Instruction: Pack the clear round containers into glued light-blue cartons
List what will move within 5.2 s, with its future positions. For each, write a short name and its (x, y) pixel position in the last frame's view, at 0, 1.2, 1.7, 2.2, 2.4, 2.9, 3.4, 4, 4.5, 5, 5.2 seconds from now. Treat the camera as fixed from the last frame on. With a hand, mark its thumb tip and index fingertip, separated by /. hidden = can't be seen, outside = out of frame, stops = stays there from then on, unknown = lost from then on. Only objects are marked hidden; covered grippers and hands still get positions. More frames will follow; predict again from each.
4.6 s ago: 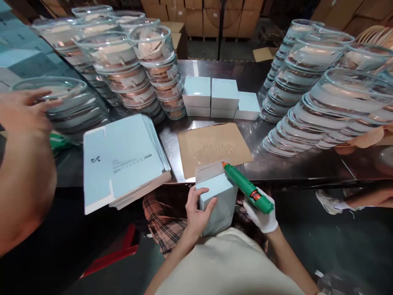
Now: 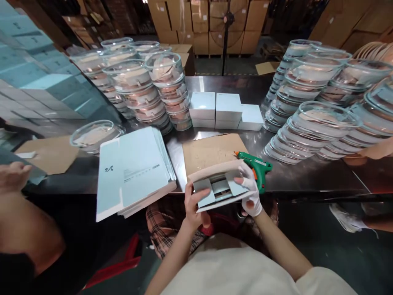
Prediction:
green hot glue gun: (255, 167) (262, 161) (254, 178) (242, 201) (255, 191) (253, 166) stops
light-blue carton: (219, 187) (220, 209) (226, 205) (230, 213) (226, 206) (222, 210) (225, 215) (223, 215) (229, 178) (260, 102) (255, 105)
left hand: (207, 219)/(206, 193) (212, 198)/(208, 191) (219, 196)/(215, 189) (226, 200)/(222, 193) (221, 200)/(217, 192) (213, 201)/(210, 193) (208, 198)/(191, 184) (210, 196)/(210, 195) (189, 184)/(179, 173) (188, 198)/(181, 189) (189, 199)/(183, 190)
right hand: (250, 205)/(232, 178) (259, 174)/(264, 175) unknown

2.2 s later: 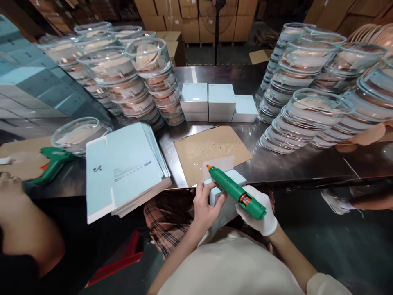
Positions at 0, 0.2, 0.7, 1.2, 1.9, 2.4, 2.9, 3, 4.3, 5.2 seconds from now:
green hot glue gun: (237, 193) (250, 183) (248, 158) stops
light-blue carton: (225, 205) (221, 199) (218, 204) (220, 209) (219, 208) (224, 171) (255, 91) (250, 95) (249, 98) (249, 98)
light-blue carton: (123, 168) (123, 168) (123, 168) (123, 168) (123, 168) (123, 168) (123, 168) (123, 168) (202, 173) (218, 219)
left hand: (222, 192)/(218, 186) (217, 193)/(213, 185) (209, 194)/(205, 187) (204, 192)/(186, 179) (205, 190)/(206, 188) (183, 179)/(173, 168) (183, 193)/(177, 184) (185, 193)/(178, 185) (185, 207)/(182, 193) (209, 235)/(208, 208)
right hand: (238, 201)/(239, 198) (247, 195)/(250, 192) (250, 159)/(251, 165) (247, 190)/(231, 178) (235, 192)/(234, 185) (243, 178)/(248, 160) (267, 94)/(264, 95) (261, 97)/(262, 98) (235, 177)/(234, 160) unknown

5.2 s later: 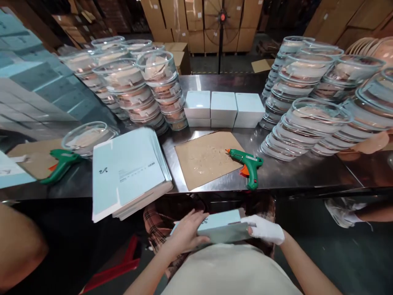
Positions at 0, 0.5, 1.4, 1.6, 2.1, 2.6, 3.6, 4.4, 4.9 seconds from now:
green hot glue gun: (247, 163) (247, 163) (247, 161) (248, 161) (264, 182) (247, 193) (249, 162) stops
light-blue carton: (218, 227) (227, 198) (216, 205) (215, 208) (221, 210) (220, 210) (222, 216) (215, 214) (238, 178)
left hand: (209, 243)/(209, 215) (221, 225)/(209, 204) (211, 209)/(207, 202) (210, 206)/(206, 199) (219, 197)/(215, 191) (217, 199)/(213, 192) (207, 200)/(190, 184) (196, 193)/(193, 191) (204, 202)/(178, 184)

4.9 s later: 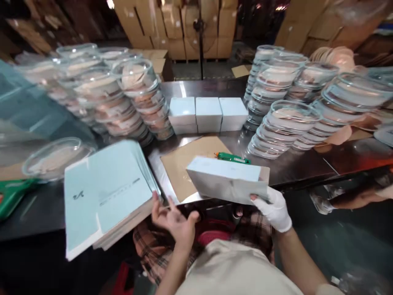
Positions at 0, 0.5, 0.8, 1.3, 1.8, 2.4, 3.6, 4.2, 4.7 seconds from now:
green hot glue gun: (232, 158) (232, 158) (232, 158) (232, 158) (232, 158) (232, 158) hidden (240, 160) (237, 162)
light-blue carton: (227, 180) (198, 201) (186, 201) (219, 187) (202, 182) (201, 187) (218, 215) (213, 210) (219, 219)
clear round container: (294, 113) (292, 114) (287, 114) (250, 144) (202, 183) hidden hidden hidden hidden
left hand: (195, 209)/(166, 194) (202, 212)/(188, 193) (192, 208)/(182, 205) (216, 198)/(196, 182) (188, 205)/(181, 182) (200, 213)/(192, 196) (213, 200)/(209, 193) (205, 202)/(201, 194) (204, 205)/(195, 196)
right hand: (245, 196)/(241, 195) (286, 117)/(286, 103) (278, 106)/(282, 102) unknown

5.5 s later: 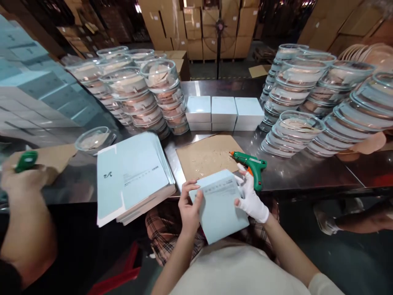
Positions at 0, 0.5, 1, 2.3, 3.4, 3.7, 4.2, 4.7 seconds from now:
green hot glue gun: (251, 165) (251, 165) (251, 165) (251, 165) (251, 165) (251, 165) (251, 165) (260, 160)
light-blue carton: (221, 206) (208, 93) (195, 95) (198, 101) stops
light-blue carton: (131, 175) (131, 175) (131, 175) (207, 223) (218, 210) (221, 206) (221, 210) (218, 212)
left hand: (197, 192)/(196, 191) (198, 219)/(182, 192) (168, 228)/(155, 211) (187, 230)/(191, 222) unknown
right hand: (234, 204)/(231, 178) (221, 98)/(227, 96) (201, 83)/(204, 96) (235, 205)/(233, 198) unknown

